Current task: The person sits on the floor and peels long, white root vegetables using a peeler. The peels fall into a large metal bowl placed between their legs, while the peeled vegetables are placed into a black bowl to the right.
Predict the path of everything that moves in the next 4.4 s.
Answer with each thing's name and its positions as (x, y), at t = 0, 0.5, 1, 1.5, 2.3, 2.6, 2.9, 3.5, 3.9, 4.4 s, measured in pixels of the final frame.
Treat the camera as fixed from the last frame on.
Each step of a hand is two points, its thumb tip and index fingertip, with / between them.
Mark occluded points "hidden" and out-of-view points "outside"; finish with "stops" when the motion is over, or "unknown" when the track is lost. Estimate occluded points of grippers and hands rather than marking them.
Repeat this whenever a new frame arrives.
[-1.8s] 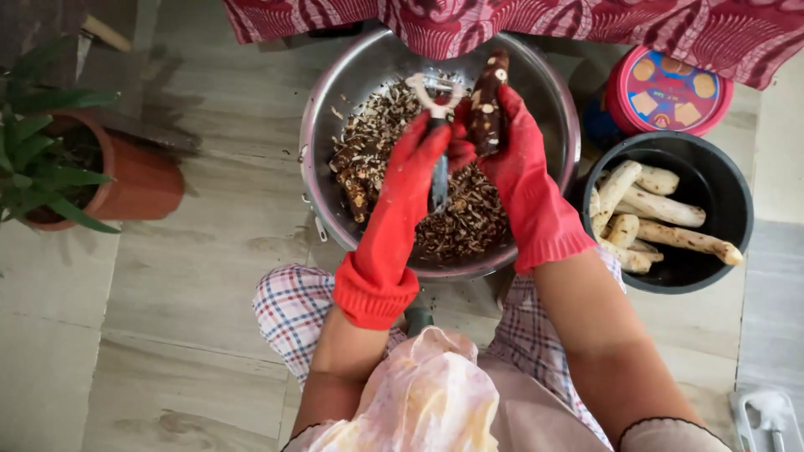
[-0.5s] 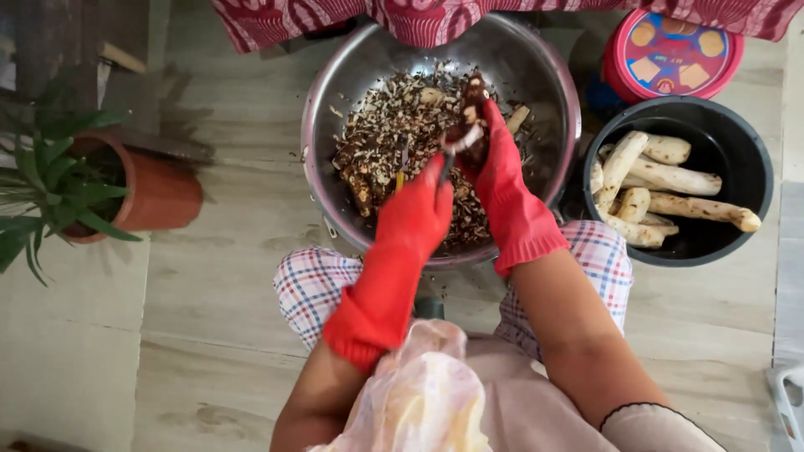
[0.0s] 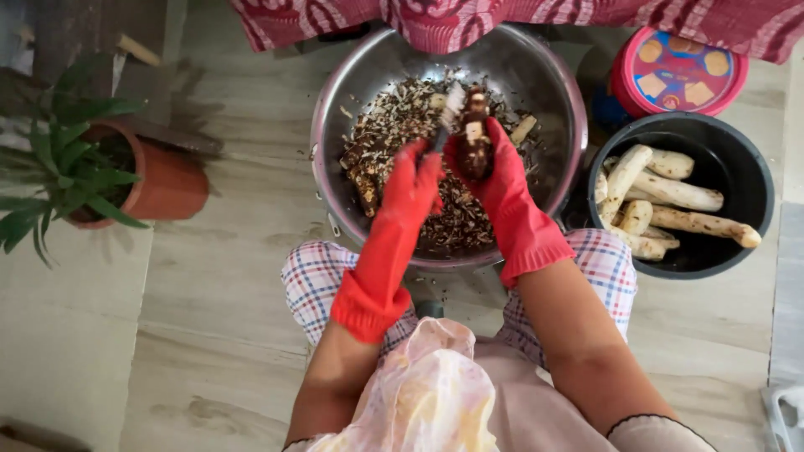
Y-shaped peeler with black handle: (443, 128) (445, 152) (463, 154) (464, 166) (464, 173) (440, 125) (447, 143) (454, 160) (458, 178) (462, 176)
left hand: (436, 158)/(427, 146) (429, 183)/(429, 170) (458, 183)/(455, 159) (439, 189)/(439, 172) (447, 207)/(445, 175) (432, 152)/(426, 125) (447, 174)/(442, 154) (442, 187)/(432, 167) (450, 206)/(448, 173) (451, 203)/(450, 175)
right hand: (493, 119)/(481, 130) (504, 111)/(491, 130) (500, 116)/(491, 124) (507, 117)/(481, 129) (509, 113)/(482, 117) (492, 119)/(477, 128) (490, 125)/(477, 131) (505, 117)/(495, 121) (509, 114)/(486, 120) (496, 115)/(481, 131)

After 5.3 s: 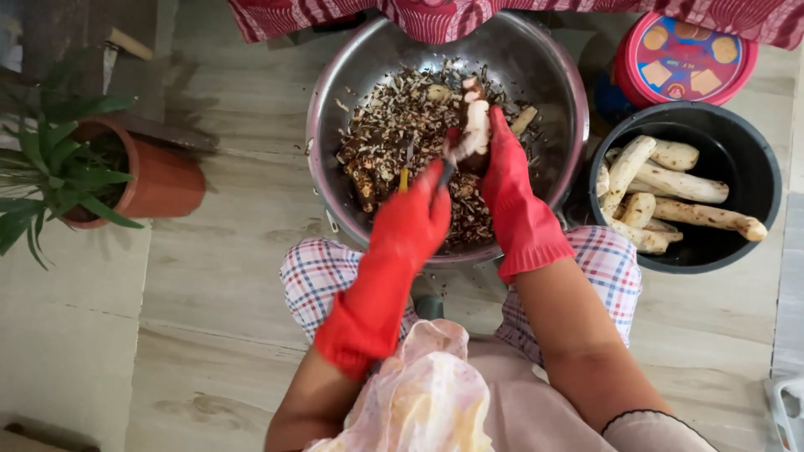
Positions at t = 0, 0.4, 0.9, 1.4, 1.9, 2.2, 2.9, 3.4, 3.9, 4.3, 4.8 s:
Y-shaped peeler with black handle: (450, 162) (444, 121) (439, 113) (443, 115) (441, 117) (447, 144) (433, 110) (435, 115) (437, 132) (447, 168) (452, 176)
brown-skinned white root vegetable: (476, 124) (471, 129) (472, 134) (471, 138) (472, 137) (467, 139) (457, 148) (458, 141) (464, 140) (469, 133) (469, 133)
left hand: (443, 183)/(439, 156) (436, 153)/(432, 130) (438, 143)/(433, 117) (445, 147)/(440, 120) (441, 149)/(435, 125) (448, 172)/(441, 145) (430, 138)/(422, 116) (439, 147)/(430, 123) (440, 160)/(432, 135) (442, 192)/(436, 165) (446, 200)/(439, 169)
right hand: (493, 105)/(485, 113) (493, 114)/(467, 126) (490, 111)/(477, 118) (491, 114)/(484, 122) (490, 114)/(482, 122) (481, 113)/(468, 125) (463, 116)/(454, 132) (465, 120)/(468, 120) (477, 118)/(470, 125) (485, 110)/(476, 127) (485, 116)/(471, 115)

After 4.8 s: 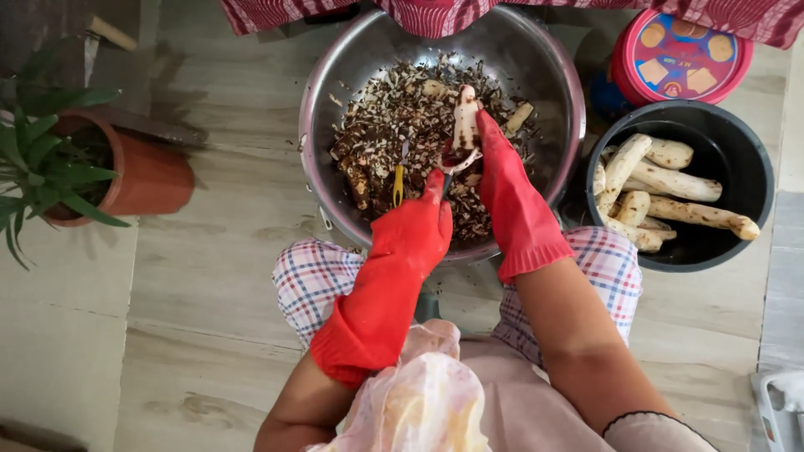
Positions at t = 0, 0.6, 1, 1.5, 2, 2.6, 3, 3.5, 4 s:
Y-shaped peeler with black handle: (450, 175) (447, 175) (428, 124) (424, 114) (412, 100) (424, 130) (436, 147) (426, 110) (420, 114)
brown-skinned white root vegetable: (466, 131) (469, 128) (463, 137) (460, 131) (441, 133) (443, 138) (463, 129) (455, 135) (456, 142)
left hand: (444, 199)/(436, 167) (441, 206)/(435, 172) (432, 157)/(423, 129) (426, 145)/(411, 116) (423, 139)/(411, 114) (420, 150)/(409, 123) (433, 177)/(429, 147) (428, 144)/(423, 116) (419, 145)/(412, 120)
right hand: (483, 113)/(468, 112) (485, 114)/(468, 114) (477, 120)/(470, 123) (469, 113)/(466, 115) (457, 121)/(453, 114) (444, 120)/(443, 108) (465, 110)/(467, 109) (470, 114)/(452, 117) (460, 119)/(455, 119)

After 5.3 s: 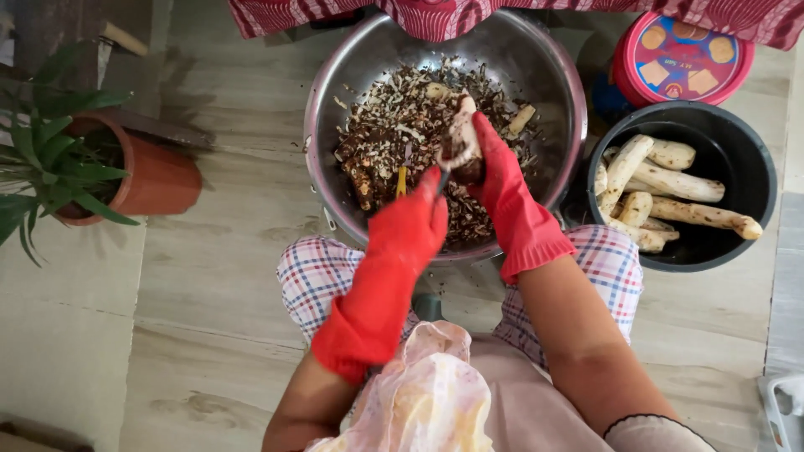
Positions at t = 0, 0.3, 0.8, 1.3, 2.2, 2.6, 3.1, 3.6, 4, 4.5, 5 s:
Y-shaped peeler with black handle: (446, 171) (421, 123) (418, 126) (423, 137) (434, 160) (430, 155) (412, 123) (379, 51) (420, 17) (485, 104) (477, 98)
brown-skinned white root vegetable: (466, 139) (454, 154) (452, 151) (448, 146) (463, 144) (467, 141) (471, 123) (456, 100) (494, 126) (516, 87) (509, 90)
left hand: (443, 196)/(439, 167) (425, 151)/(416, 130) (414, 149)/(410, 128) (419, 159)/(411, 135) (432, 187)/(422, 157) (423, 186)/(414, 153) (421, 154)/(416, 153) (396, 71)/(401, 74) (431, 65)/(415, 44) (472, 146)/(474, 106) (459, 138)/(463, 106)
right hand: (479, 110)/(466, 124) (459, 124)/(454, 131) (455, 126)/(453, 127) (438, 133)/(445, 117) (473, 117)/(455, 133) (475, 122)/(456, 131) (481, 105)/(454, 97) (513, 65)/(457, 66) (490, 87)/(479, 81) (473, 97)/(522, 23) (486, 117)/(517, 41)

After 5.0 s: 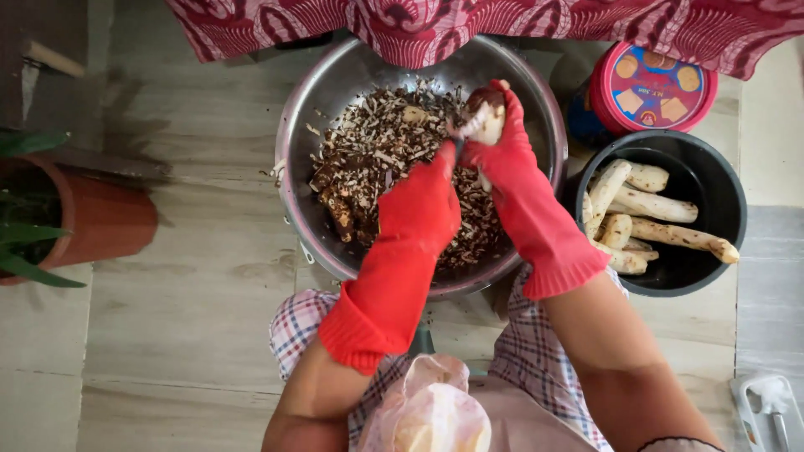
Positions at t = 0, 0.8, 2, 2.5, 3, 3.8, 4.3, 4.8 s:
Y-shaped peeler with black handle: (459, 142) (472, 158) (473, 112) (467, 113) (475, 123) (481, 153) (476, 141) (455, 90)
left hand: (442, 181)/(444, 149) (452, 197)/(458, 159) (463, 151)/(460, 128) (453, 147)/(448, 122) (456, 162)/(457, 129) (471, 191)/(463, 163) (465, 170)/(458, 144) (449, 135)/(441, 107)
right hand: (465, 155)/(492, 82) (485, 116)/(496, 87) (457, 142)/(502, 101) (465, 156)/(498, 91) (465, 153)/(518, 64) (508, 115)/(519, 84) (488, 126)/(481, 103) (462, 152)/(495, 88)

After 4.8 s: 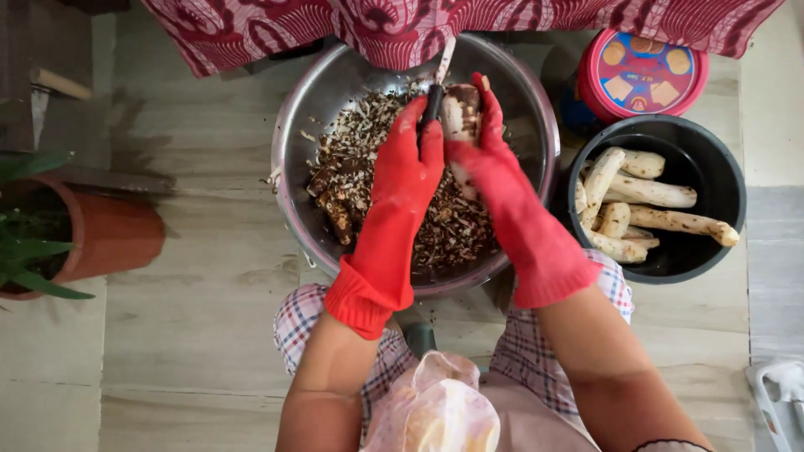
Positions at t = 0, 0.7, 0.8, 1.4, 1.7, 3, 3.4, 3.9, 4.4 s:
Y-shaped peeler with black handle: (436, 87) (482, 160) (472, 140) (462, 112) (475, 153) (453, 113) (451, 116) (455, 126) (444, 113)
brown-skinned white root vegetable: (462, 133) (499, 136) (495, 139) (480, 149) (490, 138) (474, 126) (479, 134) (488, 138) (473, 136)
left hand: (432, 131)/(424, 104) (472, 199)/(467, 168) (467, 181)/(462, 156) (453, 156)/(449, 131) (466, 186)/(459, 161) (448, 151)/(443, 133) (442, 146)/(439, 127) (447, 158)/(445, 135) (427, 150)/(424, 124)
right hand: (448, 147)/(476, 81) (529, 84)/(490, 87) (520, 90)/(487, 85) (503, 104)/(488, 94) (516, 94)/(495, 81) (446, 143)/(476, 97) (459, 147)/(483, 97) (458, 145)/(481, 101) (468, 143)/(473, 89)

